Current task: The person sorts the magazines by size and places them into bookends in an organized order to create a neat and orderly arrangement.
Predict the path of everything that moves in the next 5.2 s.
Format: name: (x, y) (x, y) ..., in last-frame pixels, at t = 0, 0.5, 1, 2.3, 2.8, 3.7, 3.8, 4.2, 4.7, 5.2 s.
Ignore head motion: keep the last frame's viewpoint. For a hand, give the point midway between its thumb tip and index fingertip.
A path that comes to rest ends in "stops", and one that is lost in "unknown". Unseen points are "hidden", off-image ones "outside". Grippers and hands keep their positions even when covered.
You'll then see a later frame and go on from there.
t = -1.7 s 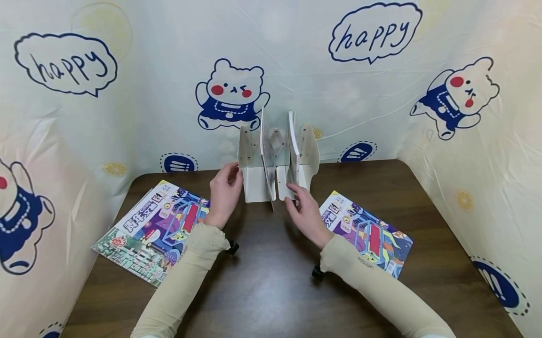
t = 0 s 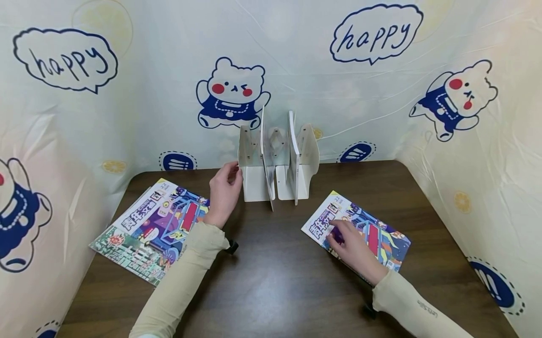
purple illustrated magazine: (357, 237) (357, 237) (356, 236) (358, 234) (360, 230) (366, 224) (366, 223) (366, 213) (370, 202) (372, 201)
right hand: (320, 232) (323, 241) (324, 239) (329, 244) (335, 239) (342, 225) (343, 223) (355, 213) (366, 209) (368, 209)

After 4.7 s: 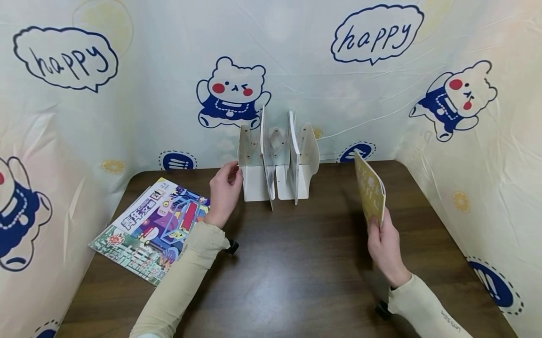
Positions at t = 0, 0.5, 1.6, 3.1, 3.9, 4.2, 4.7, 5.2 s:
purple illustrated magazine: (370, 202) (372, 201) (348, 202) (307, 200) (289, 180) (285, 173) (280, 162) (276, 156)
right hand: (366, 209) (368, 209) (349, 214) (308, 214) (287, 187) (281, 181) (275, 170) (271, 164)

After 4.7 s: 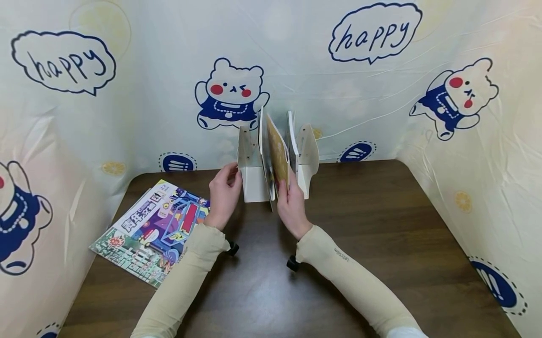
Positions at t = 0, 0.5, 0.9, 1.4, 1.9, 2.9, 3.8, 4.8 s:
purple illustrated magazine: (279, 162) (275, 157) (273, 156) (272, 155) (268, 155) (267, 159) stops
left hand: (232, 167) (232, 167) (232, 168) (233, 168) (232, 168) (232, 168) (232, 172) (237, 198)
right hand: (274, 171) (270, 165) (270, 163) (268, 159) (264, 161) (264, 174) (275, 193) (291, 200)

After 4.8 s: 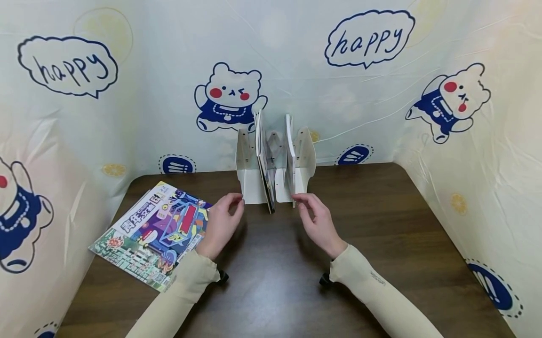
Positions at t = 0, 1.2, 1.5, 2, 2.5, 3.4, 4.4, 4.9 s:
left hand: (235, 199) (243, 221) (244, 222) (242, 224) (219, 222) (139, 229) (137, 242) (132, 229)
right hand: (288, 202) (307, 167) (305, 161) stops

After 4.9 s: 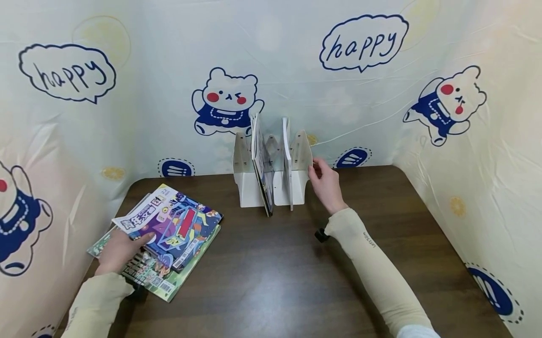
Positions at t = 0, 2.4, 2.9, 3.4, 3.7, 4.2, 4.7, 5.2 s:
purple illustrated magazine: (169, 226) hidden hidden (172, 209) (179, 211) (200, 218) (218, 219) (234, 211)

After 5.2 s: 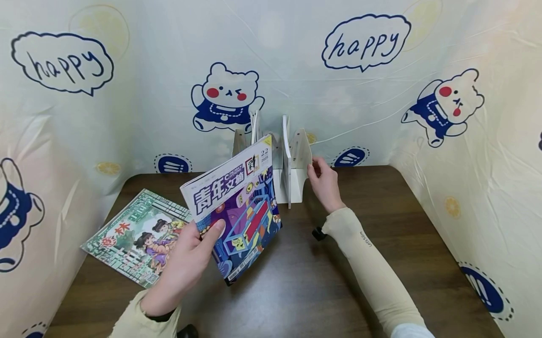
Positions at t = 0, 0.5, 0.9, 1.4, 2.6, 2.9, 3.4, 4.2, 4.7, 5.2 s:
purple illustrated magazine: (236, 208) (253, 199) (259, 188) (264, 181) (270, 165) (272, 162) (277, 157) stops
left hand: (218, 207) (236, 200) (244, 195) (252, 189) (260, 175) (262, 172) (266, 167) (270, 164) stops

